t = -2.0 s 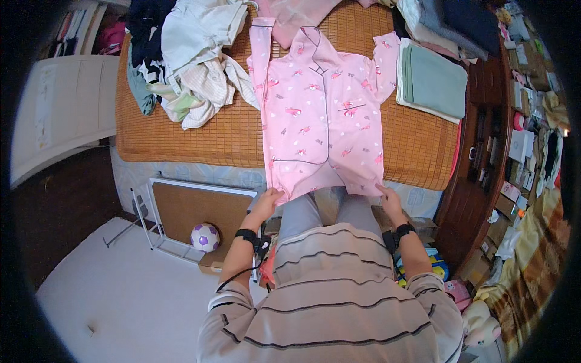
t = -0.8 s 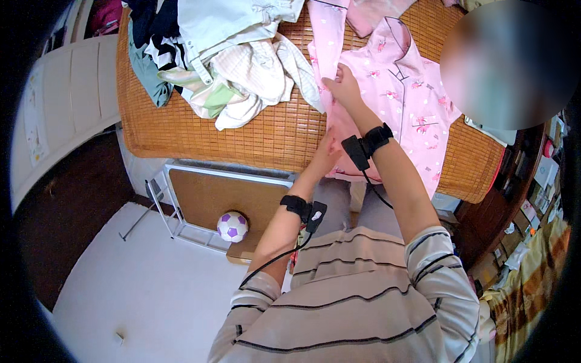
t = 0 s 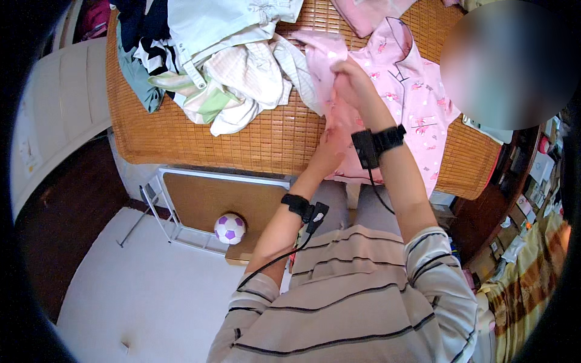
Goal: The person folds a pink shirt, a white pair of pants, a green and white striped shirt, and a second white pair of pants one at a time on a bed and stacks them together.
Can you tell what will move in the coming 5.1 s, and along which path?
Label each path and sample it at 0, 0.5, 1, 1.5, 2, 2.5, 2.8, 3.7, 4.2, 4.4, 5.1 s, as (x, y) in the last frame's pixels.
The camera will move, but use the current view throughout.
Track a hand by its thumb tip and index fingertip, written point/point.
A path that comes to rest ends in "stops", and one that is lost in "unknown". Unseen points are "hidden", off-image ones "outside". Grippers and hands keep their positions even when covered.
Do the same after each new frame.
pink patterned pajama shirt: (399, 109) (388, 107) (392, 115) (391, 112) (392, 114) (389, 115) (396, 116) (412, 121) (428, 130) (425, 131) (388, 116)
left hand: (339, 151)/(337, 131) (351, 117)/(352, 104) (362, 126)/(358, 123) (373, 142)/(370, 122) (377, 147)/(374, 128) (376, 148)/(374, 130) (376, 149)/(374, 130) (369, 145)/(367, 124) (411, 139)/(405, 109) (398, 129)/(390, 99) (346, 100)/(340, 86)
right hand: (335, 66)/(327, 55) (433, 118)/(414, 90) (441, 121)/(446, 111) (448, 112)/(451, 103) (454, 80)/(451, 72) (446, 68)/(446, 65) (478, 78)/(466, 66) (526, 135)/(528, 134) (471, 131)/(475, 125) (398, 129)/(399, 112) (402, 106)/(403, 91)

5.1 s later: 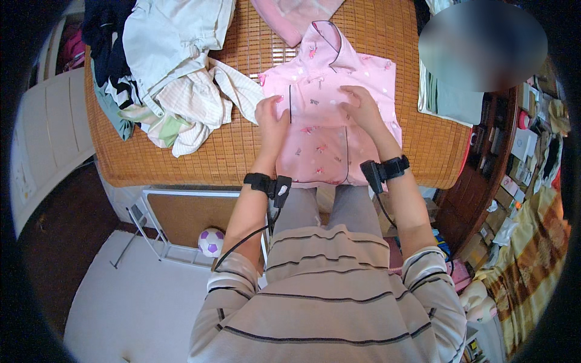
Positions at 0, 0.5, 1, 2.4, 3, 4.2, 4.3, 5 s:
pink patterned pajama shirt: (329, 118) (331, 114) (338, 109) (334, 116) (332, 120) (331, 118) (330, 118) (334, 122)
left hand: (285, 110)/(277, 97) (309, 99)/(303, 74) (316, 62)/(312, 44) (306, 98)/(301, 82) (291, 175)/(273, 173) (330, 191)/(327, 186) (310, 185)/(301, 180) (299, 189)/(291, 186)
right hand: (342, 105)/(342, 90) (352, 87)/(352, 70) (353, 64)/(351, 46) (358, 109)/(361, 90) (385, 178)/(393, 176) (387, 188)/(387, 185) (387, 188)/(387, 185) (382, 191)/(381, 189)

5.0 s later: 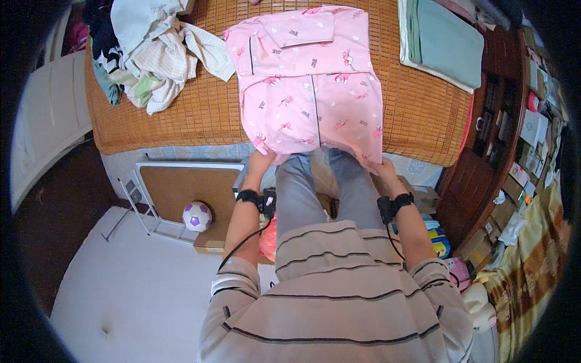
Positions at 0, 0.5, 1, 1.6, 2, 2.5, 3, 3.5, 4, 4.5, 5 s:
pink patterned pajama shirt: (310, 83) (307, 99) (299, 75) (304, 69) (307, 71) (333, 87) (336, 83) (339, 87) (355, 51) (338, 99) (340, 98)
left hand: (273, 155)/(266, 152) (260, 181)/(251, 173) (215, 74)/(221, 70) (249, 69)/(236, 48) (253, 83)/(246, 59) (289, 126)/(274, 104) (327, 65)/(300, 39) (311, 57)/(305, 53) (311, 19)/(317, 18) (298, 105)/(296, 104) (316, 92)/(311, 84)
right hand: (367, 161)/(367, 160) (377, 172)/(378, 166) (398, 63)/(396, 63) (321, 79)/(328, 60) (317, 86)/(325, 61) (363, 100)/(347, 76) (374, 112)/(383, 110) (375, 104)/(370, 101) (430, 71)/(417, 66) (374, 127)/(372, 124) (381, 103)/(378, 105)

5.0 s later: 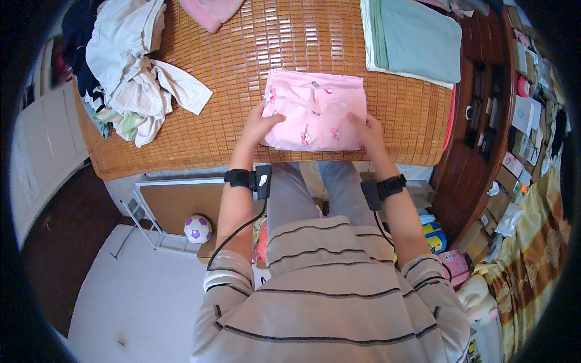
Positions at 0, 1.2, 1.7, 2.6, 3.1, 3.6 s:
pink patterned pajama shirt: (314, 111) (314, 109) (314, 111) (467, 40) (433, 42) (434, 43)
left hand: (284, 114)/(280, 105) (279, 114)/(256, 101) (289, 126)/(271, 119) (418, 43)/(400, 25) (396, 55)/(381, 44) (306, 92)/(311, 97)
right hand: (352, 116)/(350, 117) (352, 120)/(361, 114) (345, 127)/(350, 126) (478, 72)/(472, 65) (450, 67)/(445, 65) (434, 130)/(432, 128)

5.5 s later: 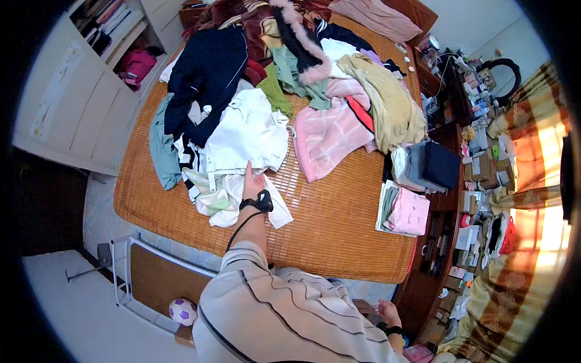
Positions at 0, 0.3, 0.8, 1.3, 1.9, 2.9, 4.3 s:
white short pants: (245, 136) (247, 132) (255, 122) (393, 258) (422, 266) (406, 257) (331, 259)
left hand: (247, 162)/(256, 166) (248, 151)/(252, 148) (278, 155)/(276, 135) (343, 282)/(375, 277) (414, 263)/(435, 231) (405, 263)/(415, 234) (316, 279)/(320, 265)
right hand: (383, 301)/(379, 300) (383, 285)/(380, 288) (383, 233)/(368, 231) (399, 229)/(370, 224) (407, 265)/(401, 240) (421, 244)/(428, 232) (338, 278)/(338, 267)

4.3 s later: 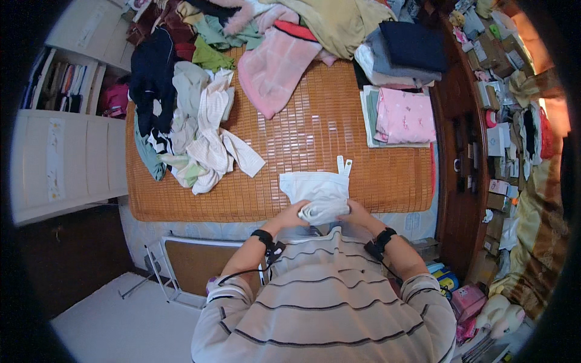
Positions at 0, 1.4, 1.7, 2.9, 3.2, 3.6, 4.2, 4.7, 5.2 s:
white short pants: (318, 194) (383, 169) (416, 128) (414, 114) stops
left hand: (309, 221)/(312, 204) (365, 181)/(354, 173) (398, 140)/(380, 122) (369, 142)/(363, 144) (319, 186)/(325, 193) (299, 196)/(304, 199) (268, 203)/(273, 207) (239, 184)/(244, 187) (234, 160)/(237, 164)
right hand: (339, 217)/(338, 203) (404, 174)/(402, 167) (438, 140)/(438, 130) (434, 142)/(436, 138) (428, 202)/(428, 202) (419, 223)/(417, 224) (412, 222)/(410, 221) (398, 233)/(396, 231) (403, 239)/(400, 241)

